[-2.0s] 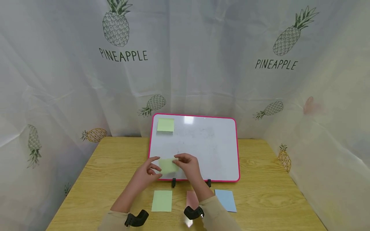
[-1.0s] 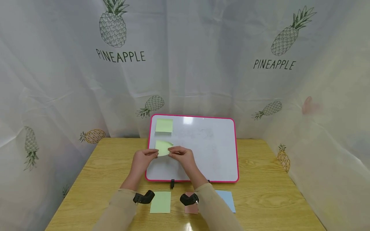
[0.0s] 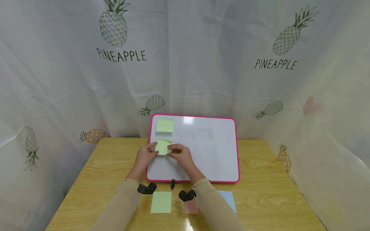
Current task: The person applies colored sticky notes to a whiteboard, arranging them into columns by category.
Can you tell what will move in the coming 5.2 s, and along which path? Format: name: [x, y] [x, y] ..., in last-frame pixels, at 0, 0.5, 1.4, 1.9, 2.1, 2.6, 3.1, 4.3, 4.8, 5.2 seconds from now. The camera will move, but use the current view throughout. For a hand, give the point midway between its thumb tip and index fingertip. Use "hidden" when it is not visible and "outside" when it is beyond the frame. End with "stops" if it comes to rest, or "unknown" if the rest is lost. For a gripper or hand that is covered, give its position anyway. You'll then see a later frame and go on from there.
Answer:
left hand: [157, 149] [156, 149] [157, 148] [160, 147] [160, 147] [163, 150] [163, 151] [157, 164] [158, 175] [159, 191]
right hand: [167, 152] [167, 153] [166, 151] [165, 150] [165, 152] [166, 153] [169, 152] [171, 166] [169, 179] [167, 190]

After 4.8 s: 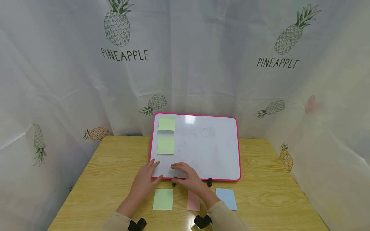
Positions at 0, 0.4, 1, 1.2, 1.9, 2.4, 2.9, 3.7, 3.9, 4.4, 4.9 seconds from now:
light green sticky note: [163, 199] [163, 199] [163, 199] [163, 199] [163, 199] [163, 199] [162, 197] [163, 195] [163, 193] [165, 190] [166, 189]
left hand: [160, 172] [162, 189] [163, 209] [162, 210] [162, 210] [161, 209] [162, 207] [160, 202] [159, 201] [159, 204] [161, 206]
right hand: [171, 176] [169, 188] [168, 202] [167, 203] [166, 209] [166, 208] [167, 205] [168, 200] [169, 198] [167, 198] [170, 193]

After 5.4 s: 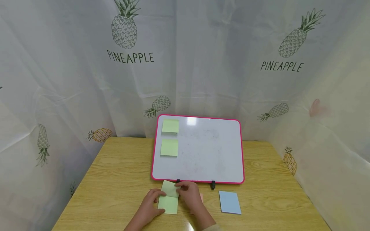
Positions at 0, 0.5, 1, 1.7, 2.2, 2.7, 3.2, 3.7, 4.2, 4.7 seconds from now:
light green sticky note: [170, 189] [171, 188] [172, 186] [172, 185] [173, 182] [173, 179] [172, 174] [168, 169] stops
left hand: [166, 208] [166, 208] [166, 207] [167, 207] [167, 208] [165, 199] [166, 179] [165, 175] [162, 173] [162, 170]
right hand: [176, 191] [177, 189] [178, 187] [179, 184] [180, 182] [180, 177] [179, 173] [176, 174] [174, 178] [173, 179]

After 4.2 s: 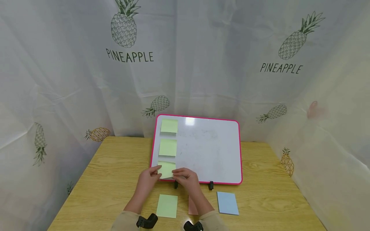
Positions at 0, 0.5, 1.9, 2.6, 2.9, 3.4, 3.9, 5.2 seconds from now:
left hand: [161, 173] [160, 170] [161, 170] [164, 173] [165, 175] [164, 176] [164, 177] [193, 198]
right hand: [172, 178] [171, 179] [167, 175] [168, 175] [169, 175] [171, 175] [174, 176] [194, 200]

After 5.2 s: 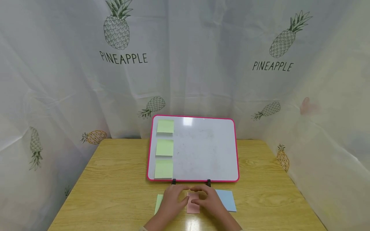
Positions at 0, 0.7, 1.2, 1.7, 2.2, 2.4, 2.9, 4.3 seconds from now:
pink sticky note: [193, 202] [193, 202] [193, 203] [192, 201] [192, 200] [192, 198] [195, 194] [196, 185]
left hand: [190, 197] [190, 208] [191, 209] [190, 206] [189, 213] [190, 213] [191, 208] [191, 209]
right hand: [192, 199] [194, 210] [194, 210] [194, 206] [195, 203] [194, 203] [197, 196] [201, 181]

